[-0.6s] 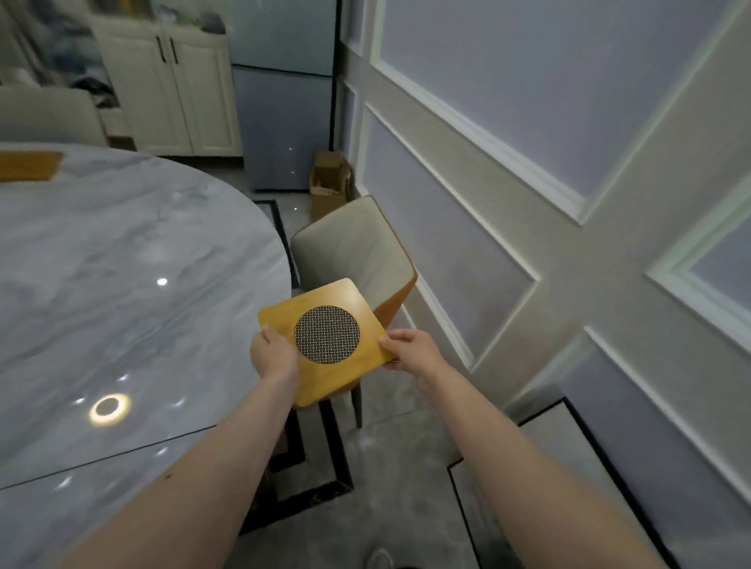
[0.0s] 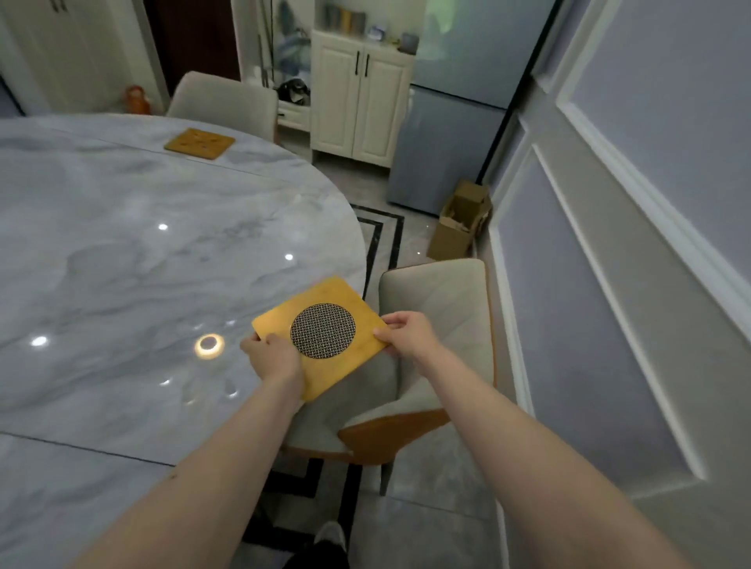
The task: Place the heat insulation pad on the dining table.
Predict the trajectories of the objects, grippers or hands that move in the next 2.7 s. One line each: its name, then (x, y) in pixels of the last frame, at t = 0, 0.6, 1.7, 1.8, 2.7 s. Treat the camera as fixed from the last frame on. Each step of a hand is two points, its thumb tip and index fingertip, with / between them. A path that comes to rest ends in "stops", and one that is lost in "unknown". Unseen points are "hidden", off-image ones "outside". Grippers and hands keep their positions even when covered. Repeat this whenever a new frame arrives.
square wooden heat pad with round mesh center: (322, 333) (289, 294) (292, 300) stops
left hand: (265, 343)/(257, 336) (254, 310)/(255, 308) (291, 327)/(262, 326) (294, 330)/(266, 329) (296, 341)/(270, 340)
right hand: (373, 334)/(378, 326) (331, 288)/(328, 274) (324, 290)/(319, 280) stops

